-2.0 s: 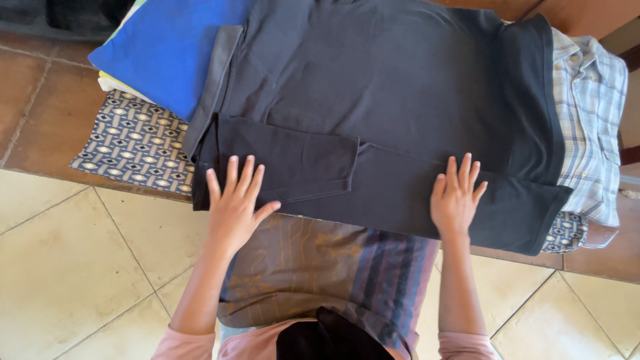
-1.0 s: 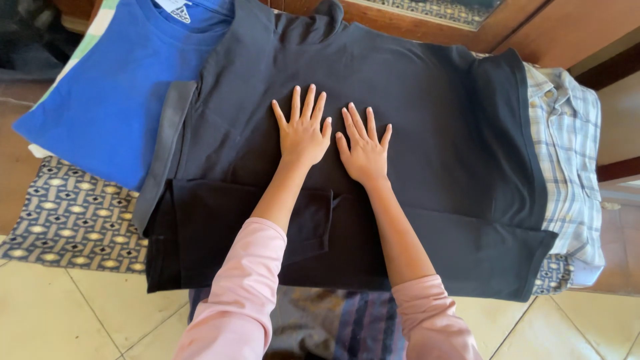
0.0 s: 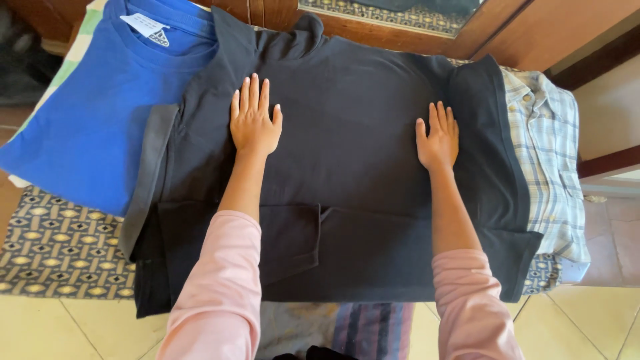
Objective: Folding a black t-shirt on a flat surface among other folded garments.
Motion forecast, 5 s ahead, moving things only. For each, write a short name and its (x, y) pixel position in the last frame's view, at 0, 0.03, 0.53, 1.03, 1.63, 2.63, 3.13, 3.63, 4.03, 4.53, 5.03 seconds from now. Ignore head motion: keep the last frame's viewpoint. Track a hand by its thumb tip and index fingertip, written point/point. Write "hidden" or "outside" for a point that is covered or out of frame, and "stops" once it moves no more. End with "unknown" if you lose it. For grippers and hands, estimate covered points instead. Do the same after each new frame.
black t-shirt: (338, 168) (338, 169) (336, 166) (342, 194) (347, 195) (335, 184) (335, 179) (328, 170) (336, 174) (333, 177) (325, 171)
left hand: (277, 104)/(262, 76) (276, 107)/(262, 79) (272, 135)/(260, 122) (265, 263)/(259, 226) (301, 257)/(292, 228) (211, 261)/(202, 234) (306, 237)/(301, 206) (279, 183)/(271, 156) (269, 208)/(263, 179) (267, 263)/(256, 231) (314, 193)/(314, 167)
right hand: (420, 119)/(433, 102) (422, 120)/(436, 104) (412, 163)/(422, 146) (375, 260)/(385, 231) (349, 259)/(353, 233) (482, 263)/(498, 242) (359, 254)/(359, 223) (408, 189)/(420, 164) (437, 229)/(448, 207) (432, 256)/(452, 235) (326, 198)/(323, 171)

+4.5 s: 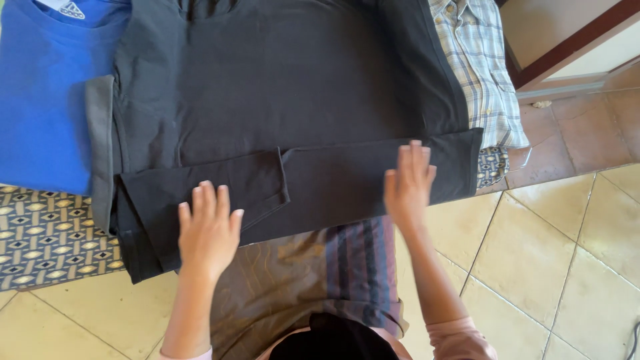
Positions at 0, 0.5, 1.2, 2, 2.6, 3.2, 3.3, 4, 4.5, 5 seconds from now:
black t-shirt: (285, 118) (278, 117) (285, 119) (295, 115) (296, 120) (298, 122) (296, 123) (296, 125) (289, 119) (291, 118)
left hand: (241, 210)/(225, 184) (273, 140)/(267, 116) (246, 55)/(228, 30) (207, 84)/(201, 57) (228, 118)/(205, 93) (264, 120)/(256, 96) (263, 113)/(249, 87) (217, 141)/(200, 123) (261, 144)/(258, 119) (263, 98)/(256, 72)
right hand: (390, 173)/(403, 149) (284, 141)/(275, 117) (284, 52)/(290, 24) (366, 61)/(377, 40) (356, 106)/(366, 83) (278, 130)/(271, 105) (275, 127)/(270, 99) (372, 116)/(372, 98) (291, 159)/(280, 139) (275, 102)/(273, 73)

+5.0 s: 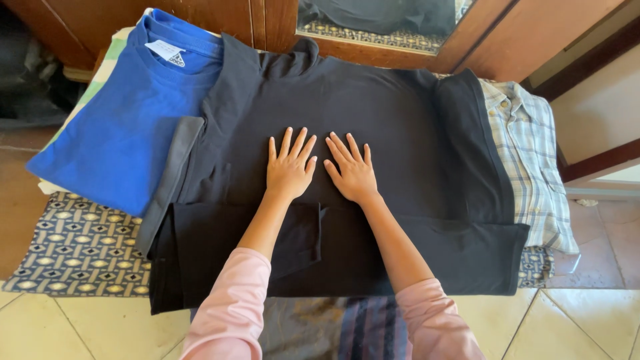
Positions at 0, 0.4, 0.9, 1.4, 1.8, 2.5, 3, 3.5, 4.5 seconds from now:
left hand: (314, 158)/(313, 134) (311, 130)/(303, 106) (302, 106)/(295, 83) (300, 96)/(292, 72) (291, 106)/(289, 86) (279, 138)/(265, 114) (263, 182)/(258, 163) (289, 237)/(286, 210) (303, 236)/(294, 208)
right hand: (326, 163)/(328, 137) (337, 135)/(346, 111) (367, 106)/(380, 86) (383, 93)/(401, 80) (397, 112)/(419, 103) (409, 148)/(435, 138) (418, 166)/(427, 153) (382, 239)/(381, 216) (338, 246)/(342, 217)

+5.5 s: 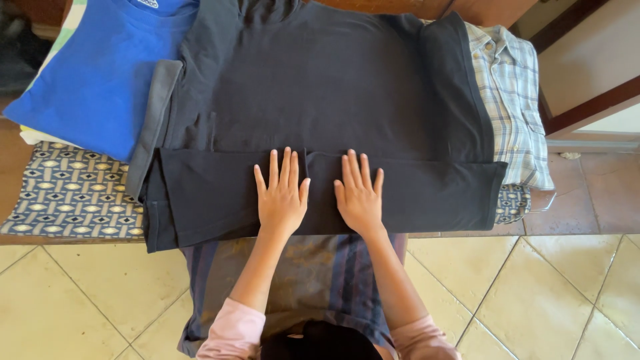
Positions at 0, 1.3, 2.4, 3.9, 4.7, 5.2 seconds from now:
left hand: (306, 180)/(293, 154) (305, 186)/(292, 159) (296, 184)/(293, 159) (290, 138)/(284, 113) (292, 109)/(288, 80) (283, 89)/(269, 63)
right hand: (340, 181)/(349, 155) (343, 184)/(361, 163) (335, 187)/(335, 162) (325, 143)/(330, 117) (318, 114)/(324, 88) (334, 98)/(347, 72)

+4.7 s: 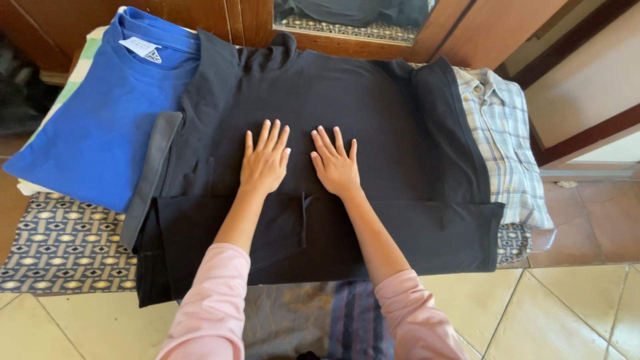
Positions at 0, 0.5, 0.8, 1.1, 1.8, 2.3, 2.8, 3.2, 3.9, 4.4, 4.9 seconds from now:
left hand: (289, 150)/(285, 122) (279, 130)/(266, 106) (265, 117)/(252, 94) (266, 117)/(255, 95) (263, 113)/(249, 91) (299, 114)/(297, 87) (277, 113)/(264, 91) (275, 111)/(262, 87) (315, 131)/(311, 107) (269, 119)/(256, 95) (306, 136)/(300, 112)
right hand: (314, 154)/(320, 129) (329, 138)/(341, 113) (377, 124)/(392, 106) (359, 118)/(372, 99) (367, 112)/(383, 95) (307, 124)/(305, 103) (336, 97)/(348, 77) (378, 88)/(391, 76) (322, 131)/(321, 107) (383, 132)/(398, 117) (325, 140)/(335, 115)

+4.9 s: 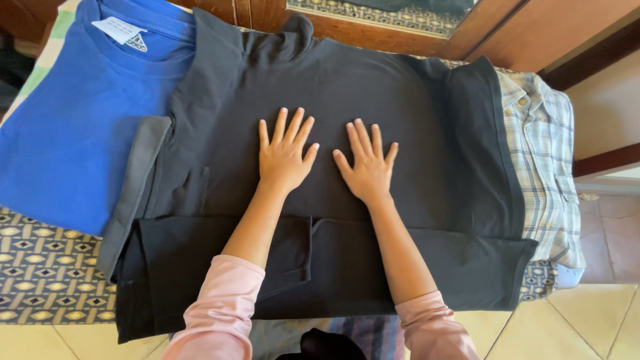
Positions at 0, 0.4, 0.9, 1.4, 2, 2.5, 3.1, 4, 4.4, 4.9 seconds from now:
left hand: (315, 146)/(310, 116) (284, 131)/(271, 103) (318, 145)/(312, 115) (304, 141)/(290, 108) (293, 126)/(276, 96) (309, 136)/(299, 106) (283, 130)/(273, 100) (304, 152)/(266, 128) (317, 163)/(299, 129) (275, 155)/(265, 122)
right hand: (337, 152)/(351, 123) (400, 139)/(426, 123) (338, 156)/(341, 131) (360, 147)/(378, 120) (384, 145)/(399, 122) (337, 147)/(357, 115) (374, 147)/(399, 122) (348, 159)/(368, 142) (339, 170)/(372, 145) (384, 177)/(398, 148)

